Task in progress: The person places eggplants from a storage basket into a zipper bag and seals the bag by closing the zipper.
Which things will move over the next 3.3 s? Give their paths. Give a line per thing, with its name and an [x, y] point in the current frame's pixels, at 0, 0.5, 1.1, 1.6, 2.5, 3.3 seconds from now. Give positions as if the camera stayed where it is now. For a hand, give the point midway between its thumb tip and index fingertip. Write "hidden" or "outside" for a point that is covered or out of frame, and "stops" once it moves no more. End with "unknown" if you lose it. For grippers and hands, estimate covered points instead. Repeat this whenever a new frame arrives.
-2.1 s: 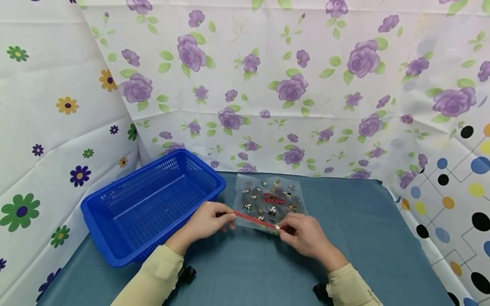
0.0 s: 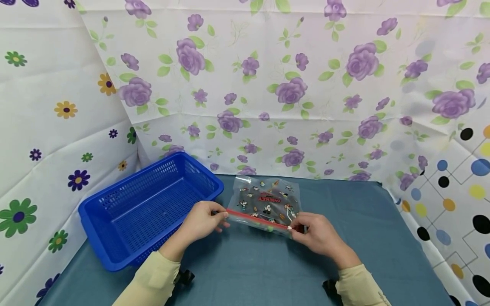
right hand: [286, 229] [289, 228] [294, 226] [297, 225] [300, 224] [304, 224]

